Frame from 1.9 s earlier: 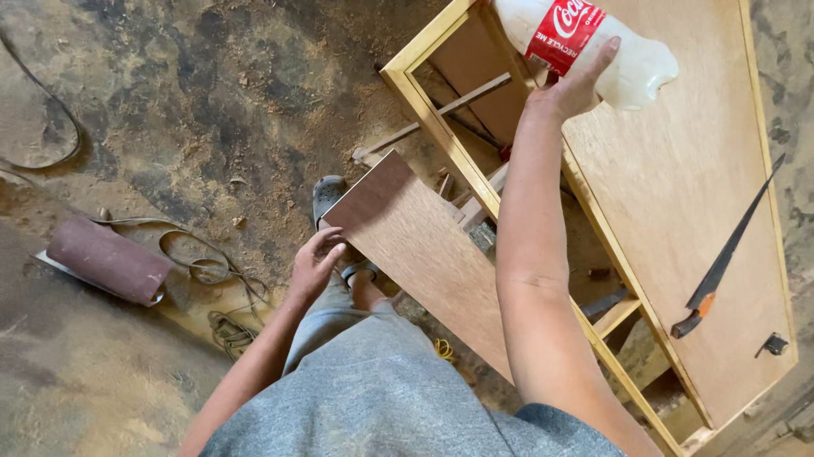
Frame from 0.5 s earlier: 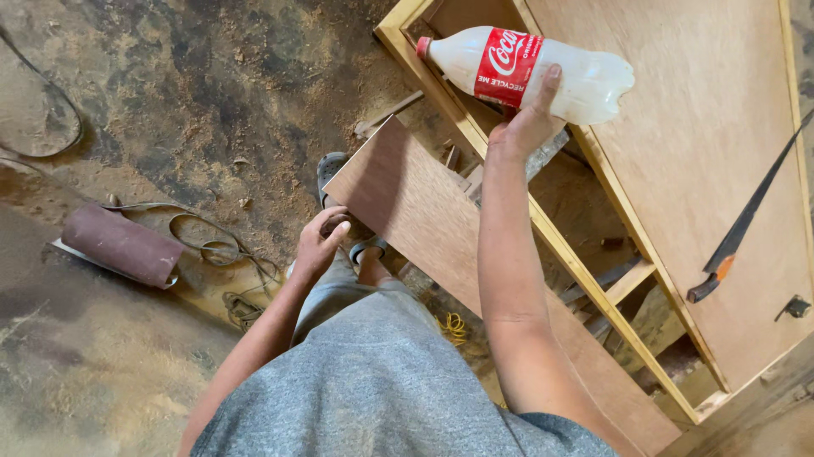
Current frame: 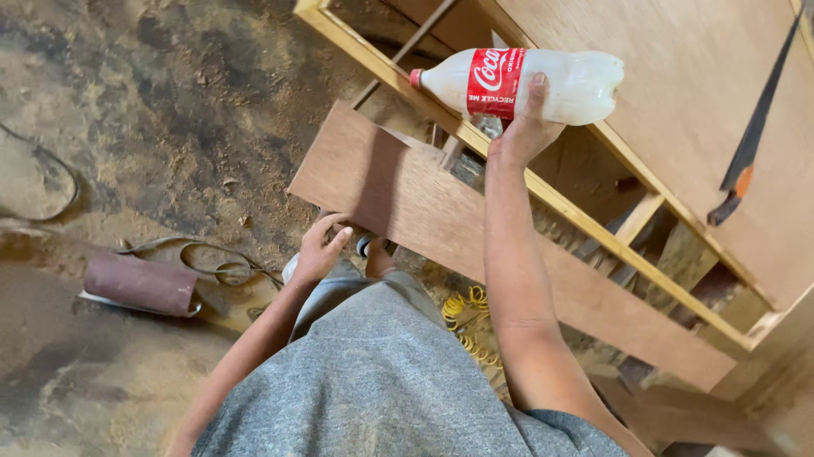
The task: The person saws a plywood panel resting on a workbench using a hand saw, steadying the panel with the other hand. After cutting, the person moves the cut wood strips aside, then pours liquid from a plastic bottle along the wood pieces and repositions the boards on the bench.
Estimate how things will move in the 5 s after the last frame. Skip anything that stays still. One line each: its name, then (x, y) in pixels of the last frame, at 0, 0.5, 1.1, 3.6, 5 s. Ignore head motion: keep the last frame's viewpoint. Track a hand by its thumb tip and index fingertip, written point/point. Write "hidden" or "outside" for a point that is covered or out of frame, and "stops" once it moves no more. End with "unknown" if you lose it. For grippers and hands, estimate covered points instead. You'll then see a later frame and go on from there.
Coca-Cola plastic bottle of white glue: (521, 85) (587, 179) (648, 251) (776, 357) (782, 311)
left hand: (349, 231)/(347, 217) (401, 259)/(402, 245) (495, 307)/(497, 293) (674, 399)/(671, 390) (741, 353)/(729, 345)
right hand: (540, 77)/(567, 75) (600, 179)/(618, 184) (665, 250)/(672, 255) (801, 357)/(805, 357) (790, 315)/(796, 296)

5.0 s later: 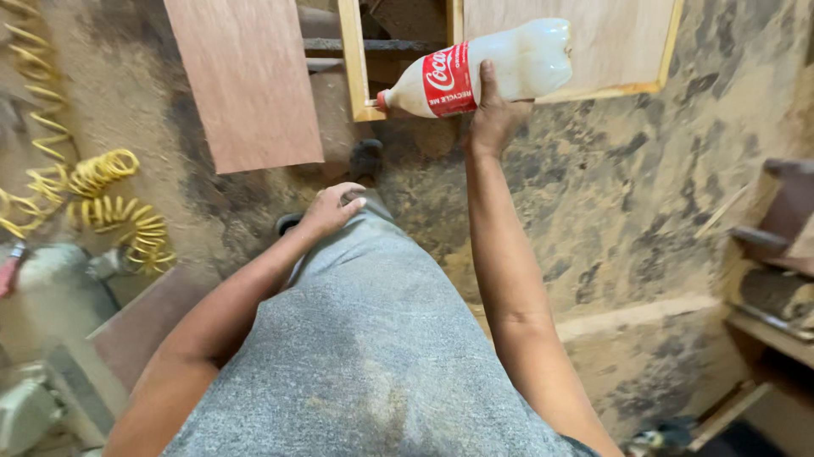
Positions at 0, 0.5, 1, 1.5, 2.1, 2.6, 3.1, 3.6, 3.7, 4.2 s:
Coca-Cola plastic bottle of white glue: (481, 72) (537, 54) (467, 34) (547, 44) (500, 130) (369, 58) outside outside outside hidden
left hand: (371, 198)/(368, 182) (373, 182)/(369, 168) (367, 188)/(359, 174) (349, 176)/(339, 159) (173, 206)/(172, 189) (131, 123)/(135, 88) outside outside outside outside
right hand: (488, 57)/(522, 52) (536, 42)/(571, 33) (459, 25)/(504, 3) (552, 34)/(585, 14) (536, 112)/(508, 70) (423, 63)/(380, 13) outside outside outside unknown

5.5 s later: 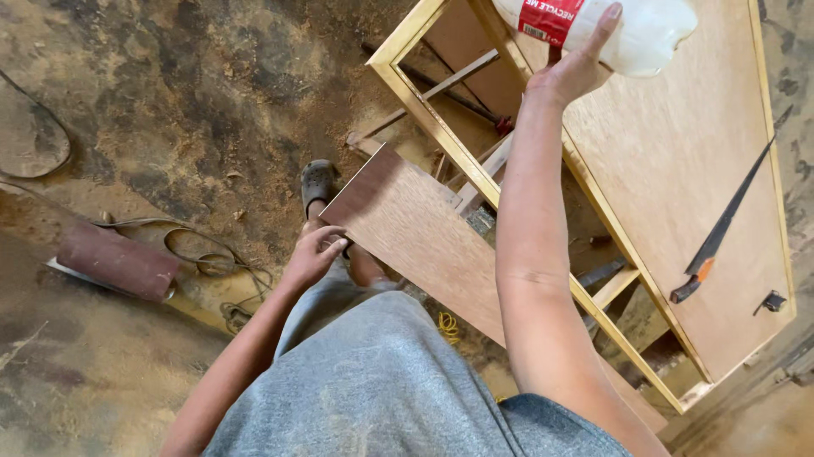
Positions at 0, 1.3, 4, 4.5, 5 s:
Coca-Cola plastic bottle of white glue: (595, 25) (607, 129) (668, 334) (689, 348) (695, 366)
left hand: (344, 242)/(343, 231) (358, 263)/(358, 253) (527, 367)/(527, 361) (550, 379)/(548, 372) (578, 407)/(576, 401)
right hand: (624, 5)/(641, 14) (626, 114)/(645, 114) (689, 343)/(698, 354) (704, 357)/(706, 364) (714, 374)/(716, 374)

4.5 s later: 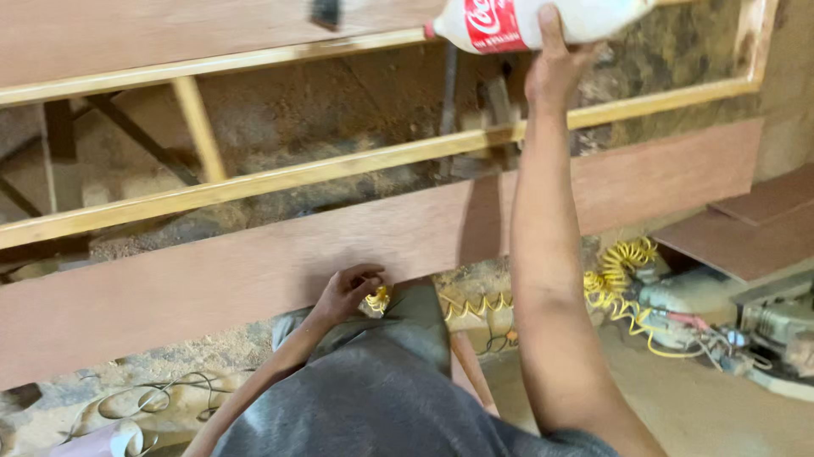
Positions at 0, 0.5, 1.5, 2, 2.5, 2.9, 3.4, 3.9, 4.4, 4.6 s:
Coca-Cola plastic bottle of white glue: (534, 19) (612, 17) outside outside outside outside outside (768, 22) (735, 17) (798, 14)
left hand: (375, 280)/(380, 269) (478, 267)/(480, 257) (459, 245)/(459, 236) (533, 242)/(532, 234) (564, 236)/(563, 226) (576, 232)/(574, 225) (576, 227)/(576, 222) (570, 229)/(567, 223) (565, 235)/(561, 228) (566, 236)/(562, 229)
right hand: (552, 7)/outside outside outside outside outside unknown

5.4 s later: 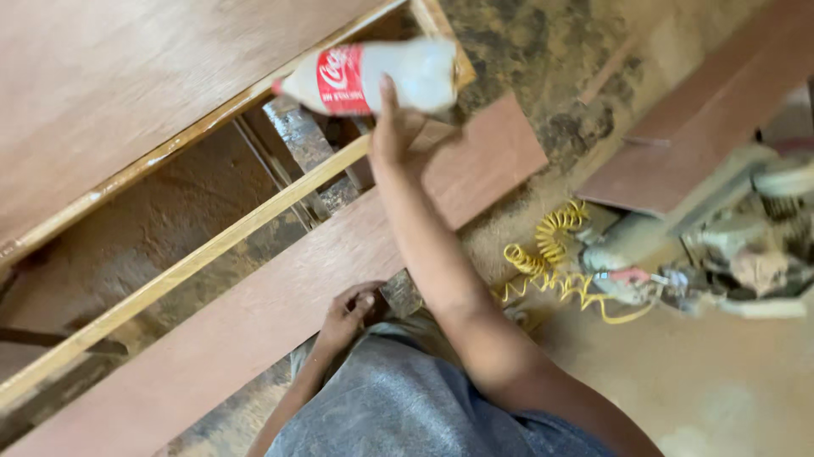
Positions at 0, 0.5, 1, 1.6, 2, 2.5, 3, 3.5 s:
Coca-Cola plastic bottle of white glue: (371, 77) (430, 288) (531, 340) (551, 322) (549, 313) (549, 313) hidden hidden
long plywood strip: (191, 368) (191, 368) (191, 368) (191, 368) (191, 368) (191, 368) (191, 368) outside
left hand: (370, 299)/(376, 287) (429, 320)/(423, 277) (524, 358)/(535, 315) (501, 322)/(495, 298) (497, 314)/(489, 295) (452, 320)/(441, 307) (279, 348)/(271, 342) (170, 403)/(185, 394)
right hand: (387, 80)/(413, 65) (473, 308)/(430, 291) (514, 344)/(557, 343) (547, 311)/(566, 334) (543, 311)/(556, 323) (514, 284)/(520, 287) (384, 254)/(385, 243) (234, 289)/(213, 254)

